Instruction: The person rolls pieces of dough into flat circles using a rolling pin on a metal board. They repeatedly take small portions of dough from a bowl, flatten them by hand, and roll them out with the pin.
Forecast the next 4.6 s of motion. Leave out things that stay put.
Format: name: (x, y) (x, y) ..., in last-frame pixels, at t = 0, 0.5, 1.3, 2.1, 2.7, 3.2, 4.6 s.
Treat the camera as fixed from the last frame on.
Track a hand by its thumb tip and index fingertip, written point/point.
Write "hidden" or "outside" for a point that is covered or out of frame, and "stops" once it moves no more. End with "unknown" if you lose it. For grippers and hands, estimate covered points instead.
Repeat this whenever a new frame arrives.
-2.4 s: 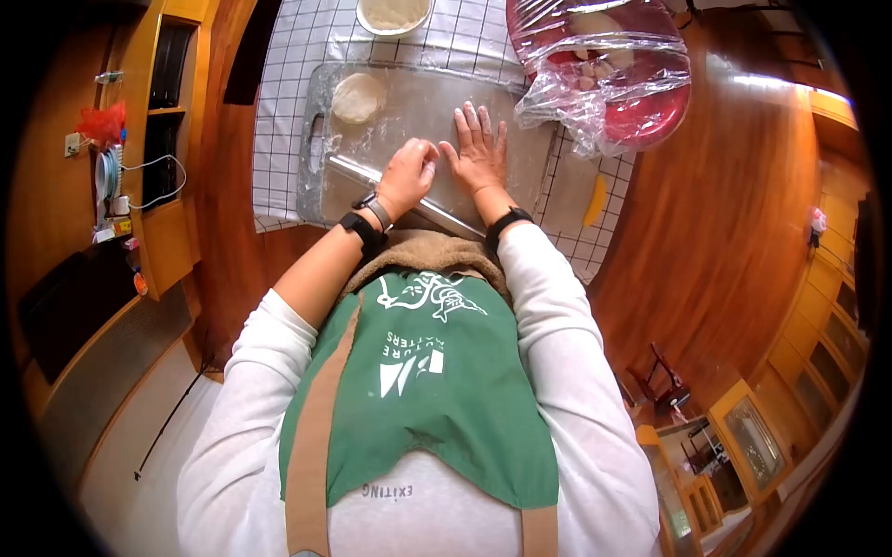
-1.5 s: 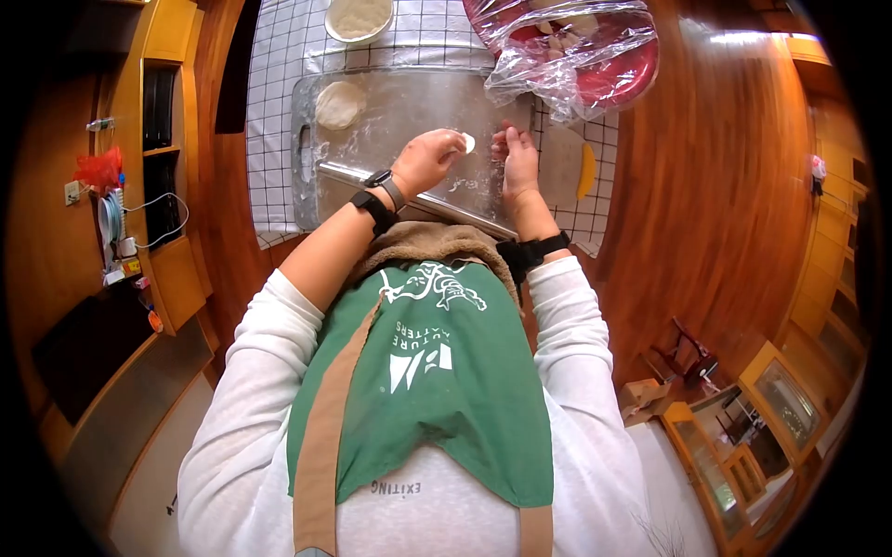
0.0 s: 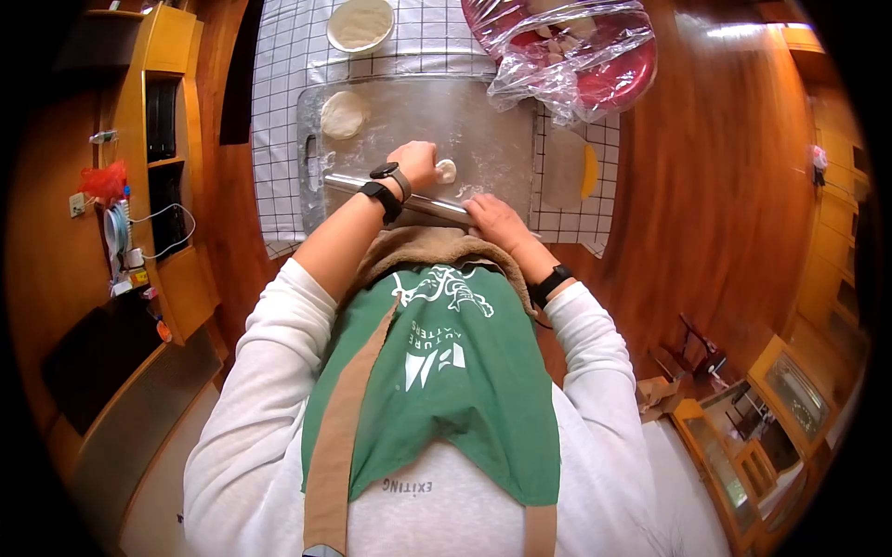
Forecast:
metal rolling pin: (418, 203) (447, 176) (452, 200) (449, 187) (454, 185) (448, 209) (468, 147)
small dough piece: (445, 171) (443, 168) (445, 181) (438, 176) (441, 170) (417, 184) (416, 181)
left hand: (441, 165)/(431, 157) (424, 170)/(423, 150) (442, 167)/(437, 163) (404, 170)/(399, 140) (442, 166)/(447, 153) (402, 182)/(392, 181) (412, 183)/(410, 165)
right hand: (471, 227)/(466, 205) (492, 194)/(485, 168) (492, 204)/(484, 186) (477, 199)/(487, 162) (478, 197)/(476, 176) (482, 215)/(473, 196) (484, 175)/(493, 155)

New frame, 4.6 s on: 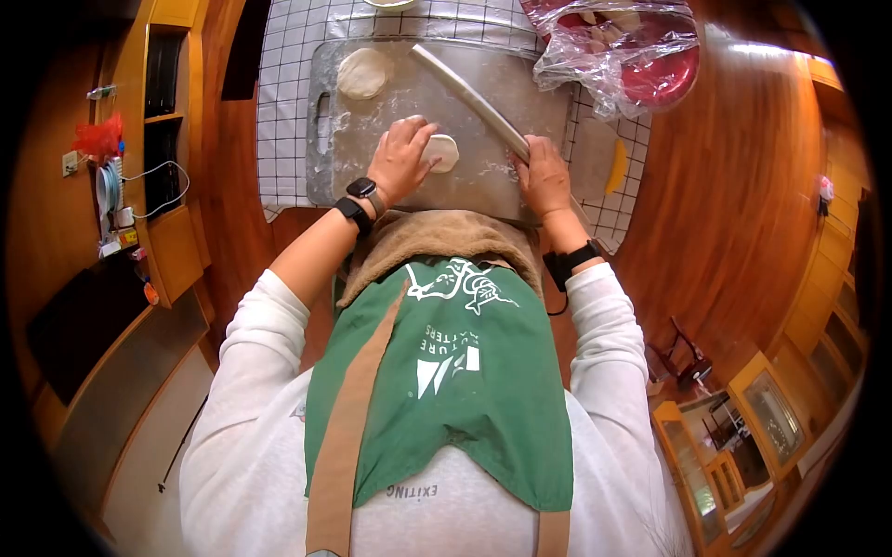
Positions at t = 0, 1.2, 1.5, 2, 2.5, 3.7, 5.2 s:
metal rolling pin: (500, 124) (503, 109) (503, 107) (505, 105) (505, 107) (516, 108) (526, 112)
small dough piece: (439, 153) (395, 127) (393, 134) (388, 115) (400, 91) (450, 17) (492, 4)
left hand: (434, 154)/(435, 135) (401, 126)/(390, 99) (387, 125)/(377, 121) (386, 116)/(372, 103) (393, 100)/(388, 95) (450, 28)/(452, 19) (500, 14)/(492, 0)
right hand: (512, 155)/(524, 136) (515, 147)/(533, 130) (513, 146)/(531, 129) (513, 147)/(531, 130) (513, 147)/(532, 130) (518, 148)/(538, 135) (519, 148)/(543, 140)

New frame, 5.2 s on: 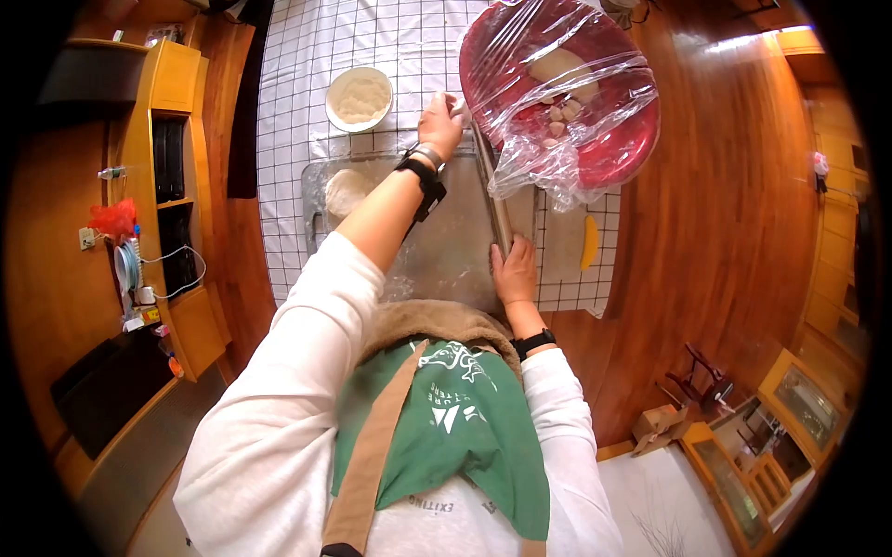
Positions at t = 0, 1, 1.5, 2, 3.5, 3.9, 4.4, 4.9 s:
metal rolling pin: (496, 209) (463, 263) (461, 267) (451, 258) (450, 274) (446, 253) (446, 269) (445, 252)
small dough piece: (452, 104) (437, 247) (444, 246) (447, 247) (440, 245) (444, 242) (446, 252) (442, 239)
left hand: (460, 115)/(451, 101) (391, 239)/(388, 226) (438, 230)/(439, 220) (445, 241)/(445, 237) (434, 236)/(436, 225) (444, 227)/(439, 220) (449, 239)/(448, 232) (435, 231)/(436, 223)
right hand: (493, 245)/(514, 234) (479, 272)/(480, 251) (478, 276)/(473, 259) (460, 258)/(461, 239) (465, 279)/(463, 262) (460, 233)/(470, 221) (456, 275)/(465, 256) (462, 224)/(472, 206)

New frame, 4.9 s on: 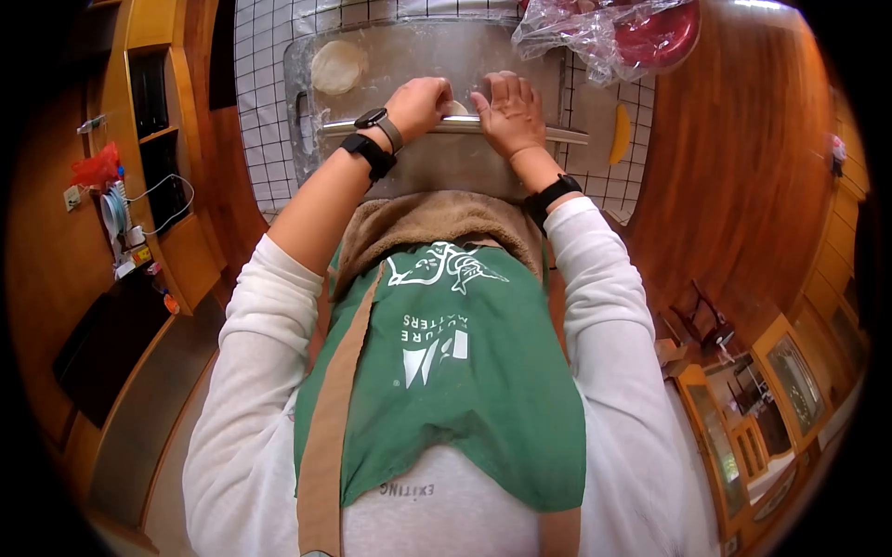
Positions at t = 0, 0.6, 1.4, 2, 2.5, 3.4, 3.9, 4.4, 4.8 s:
metal rolling pin: (456, 125) (455, 136) (452, 136) (459, 155) (452, 143) (444, 126) (446, 155) (439, 129) (436, 135)
left hand: (443, 104)/(444, 95) (460, 109)/(456, 103) (449, 93)/(447, 88) (443, 108)/(440, 98) (458, 102)/(446, 96) (454, 104)/(445, 96) (461, 109)/(453, 100) (444, 107)/(440, 97) (454, 107)/(445, 101)
right hand: (476, 94)/(488, 73) (467, 132)/(487, 109) (473, 122)/(485, 107) (478, 160)/(481, 139) (474, 122)/(486, 107) (471, 94)/(481, 81) (471, 154)/(482, 131) (467, 101)/(475, 82) (465, 105)/(481, 87)

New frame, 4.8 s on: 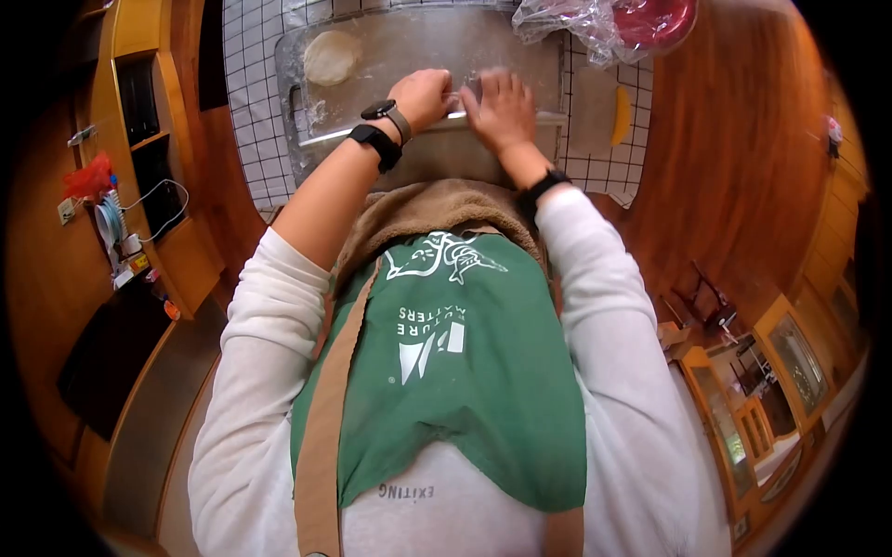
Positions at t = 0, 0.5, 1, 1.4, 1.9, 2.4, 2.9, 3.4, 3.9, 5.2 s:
metal rolling pin: (435, 123) (441, 123) (436, 115) (443, 138) (443, 128) (455, 155) (448, 144) (437, 135) (442, 155) (428, 149)
right hand: (464, 91)/(479, 72) (471, 120)/(480, 101) (470, 77)/(488, 60) (484, 141)/(488, 122) (477, 93)/(485, 79) (492, 146)/(487, 131) (488, 145)/(485, 124) (476, 113)/(479, 88) (487, 153)/(487, 134) (471, 156)/(475, 130)

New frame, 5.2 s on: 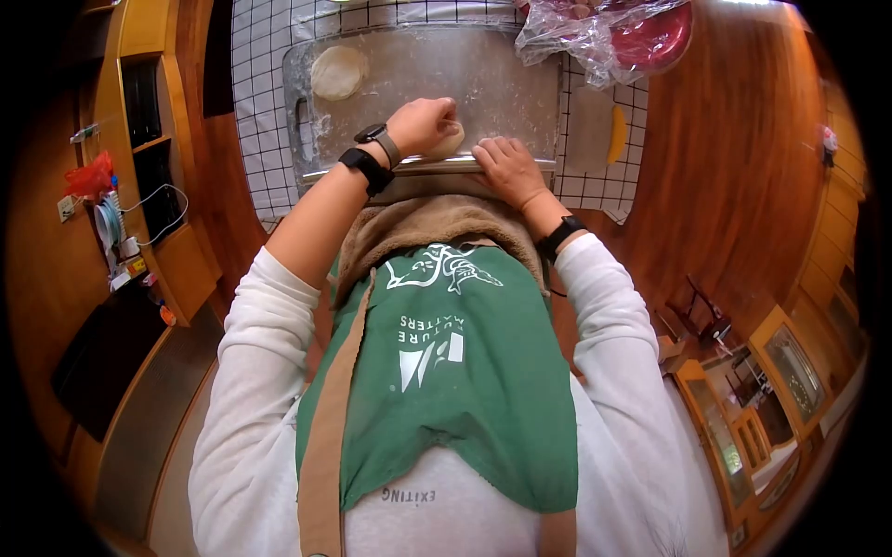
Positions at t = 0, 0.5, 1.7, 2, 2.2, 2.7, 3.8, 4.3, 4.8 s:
metal rolling pin: (429, 166) (434, 147) (444, 173) (437, 158) (436, 159) (438, 150) (444, 108) (463, 153) (445, 128)
small dough piece: (445, 139) (451, 128) (450, 133) (452, 130) (452, 132) (456, 125) (445, 117) (452, 123) (450, 112)
left hand: (453, 126)/(447, 112) (450, 116)/(451, 108) (454, 120)/(460, 112) (448, 119)/(454, 105) (450, 121)/(455, 105) (450, 114)/(463, 107) (443, 86)/(443, 80) (457, 111)/(460, 99) (443, 100)/(445, 92)
right hand: (471, 173)/(475, 148) (479, 145)/(476, 125) (485, 175)/(487, 151) (482, 161)/(485, 139) (483, 161)/(486, 138) (486, 152)/(487, 129) (463, 56)/(478, 42) (492, 155)/(492, 134) (463, 119)/(467, 98)

